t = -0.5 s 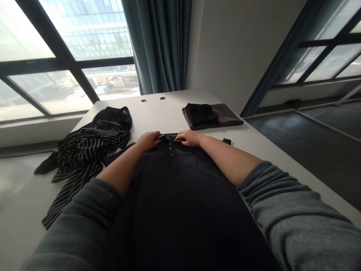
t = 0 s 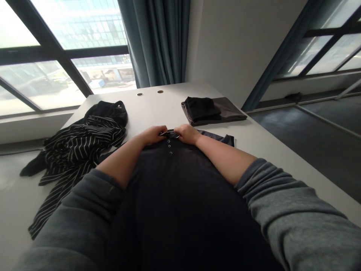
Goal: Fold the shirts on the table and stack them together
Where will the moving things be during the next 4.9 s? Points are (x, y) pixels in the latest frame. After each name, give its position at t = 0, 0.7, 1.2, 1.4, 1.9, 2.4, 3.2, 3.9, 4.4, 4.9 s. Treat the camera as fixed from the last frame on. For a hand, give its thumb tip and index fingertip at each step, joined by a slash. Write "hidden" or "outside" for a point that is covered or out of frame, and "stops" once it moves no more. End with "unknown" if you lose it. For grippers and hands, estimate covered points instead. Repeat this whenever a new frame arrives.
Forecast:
dark navy polo shirt: (180, 200) (179, 200) (178, 195) (178, 199) (179, 203) (177, 205) (176, 210) stops
left hand: (165, 137)/(167, 134) (156, 136)/(158, 132) (150, 131)/(151, 128) (154, 131)/(153, 127) (156, 142)/(152, 132) (117, 161)/(115, 150) (114, 170)/(101, 161) (108, 171)/(101, 156) (109, 171)/(107, 161) (109, 166)/(104, 169)
right hand: (180, 135)/(176, 135) (184, 133)/(180, 132) (185, 128)/(184, 127) (183, 129)/(180, 125) (181, 138)/(179, 129) (222, 145)/(219, 136) (224, 147)/(227, 144) (228, 141)/(235, 140) (228, 145)/(234, 138) (225, 143)/(228, 139)

